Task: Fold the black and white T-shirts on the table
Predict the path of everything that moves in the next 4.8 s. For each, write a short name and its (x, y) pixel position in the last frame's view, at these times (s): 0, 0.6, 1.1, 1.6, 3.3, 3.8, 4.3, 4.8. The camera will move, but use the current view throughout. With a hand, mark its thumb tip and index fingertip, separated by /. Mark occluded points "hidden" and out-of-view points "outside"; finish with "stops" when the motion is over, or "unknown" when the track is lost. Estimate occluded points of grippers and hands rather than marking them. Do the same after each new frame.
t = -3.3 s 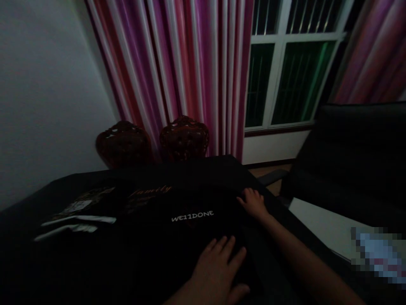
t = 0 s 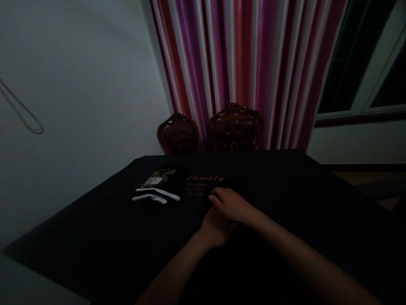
black WE11DONE T-shirt: (225, 246) (230, 248) (241, 272) outside hidden hidden (356, 265) (356, 265)
black T-shirt with gold and white print: (160, 179) (160, 179) (160, 179) (160, 179) (164, 177) (165, 169) (226, 234) (225, 234)
left hand: (233, 225)/(236, 211) (233, 226)/(236, 213) outside/(235, 297) outside (185, 190)/(177, 180) (170, 159)/(167, 159) outside/(229, 289) (258, 267)/(257, 268)
right hand: (209, 201)/(209, 199) (207, 196)/(206, 184) outside outside unknown

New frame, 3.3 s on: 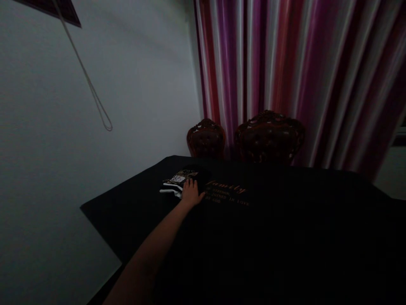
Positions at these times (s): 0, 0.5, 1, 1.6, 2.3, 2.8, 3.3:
black T-shirt with gold and white print: (187, 177) (190, 170) (238, 247) (237, 246) (251, 236) (286, 231) (267, 218)
left hand: (204, 193)/(198, 182) (194, 162)/(192, 161) outside/(232, 302) (269, 294)/(268, 295) (189, 203)/(193, 196) (126, 142)/(133, 130) (199, 132)/(195, 133)

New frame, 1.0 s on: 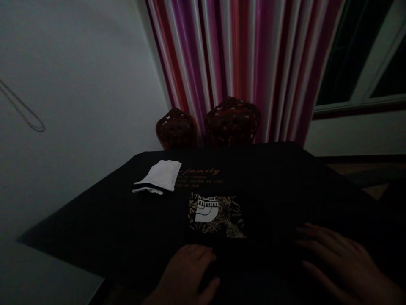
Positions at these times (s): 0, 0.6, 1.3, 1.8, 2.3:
black T-shirt with gold and white print: (219, 220) (218, 220) (227, 207) (252, 194) (239, 189)
left hand: (211, 286)/(218, 264) (245, 246)/(244, 247) (163, 190)/(167, 184) (56, 128)/(67, 115) (164, 118)/(160, 120)
right hand: (309, 262)/(297, 242) (262, 240)/(253, 236) unknown

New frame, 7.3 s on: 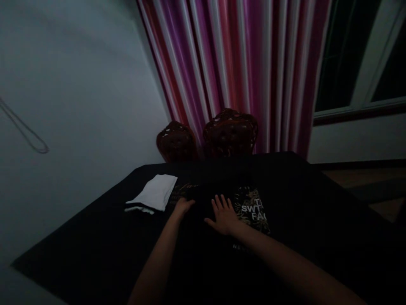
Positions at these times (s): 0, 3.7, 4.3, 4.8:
black T-shirt with gold and white print: (233, 233) outside hidden hidden
white T-shirt with blue logo: (155, 192) (155, 192) (152, 192) (168, 212)
left hand: (195, 195)/(192, 198) outside/(350, 289) (168, 204)/(165, 198) (171, 226)/(177, 228)
right hand: (205, 218)/(208, 206) outside unknown

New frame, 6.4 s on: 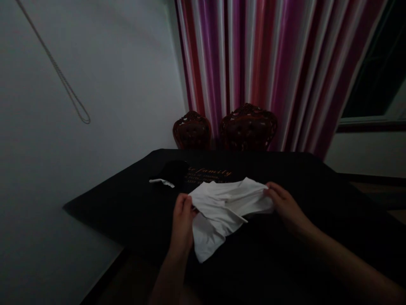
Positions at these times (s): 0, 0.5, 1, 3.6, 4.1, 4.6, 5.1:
white T-shirt with blue logo: (222, 212) (267, 181) (254, 181) (247, 214) (224, 210) (224, 209) (225, 194)
left hand: (193, 197)/(192, 203) (96, 114)/(113, 104) (193, 115)/(195, 111) unknown

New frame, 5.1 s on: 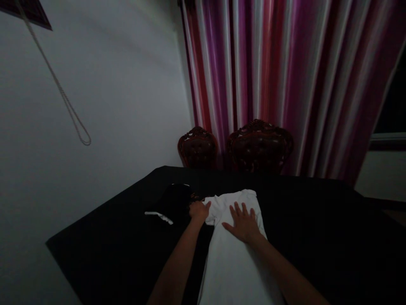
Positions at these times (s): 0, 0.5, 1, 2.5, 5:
white T-shirt with blue logo: (236, 250) (235, 252) (243, 260) outside outside
left hand: (208, 206)/(201, 206) (220, 197)/(215, 192) (231, 243)/(230, 226) outside (203, 256)/(204, 244)
right hand: (223, 224)/(231, 207) (233, 212)/(239, 199) (238, 220)/(238, 208) outside unknown

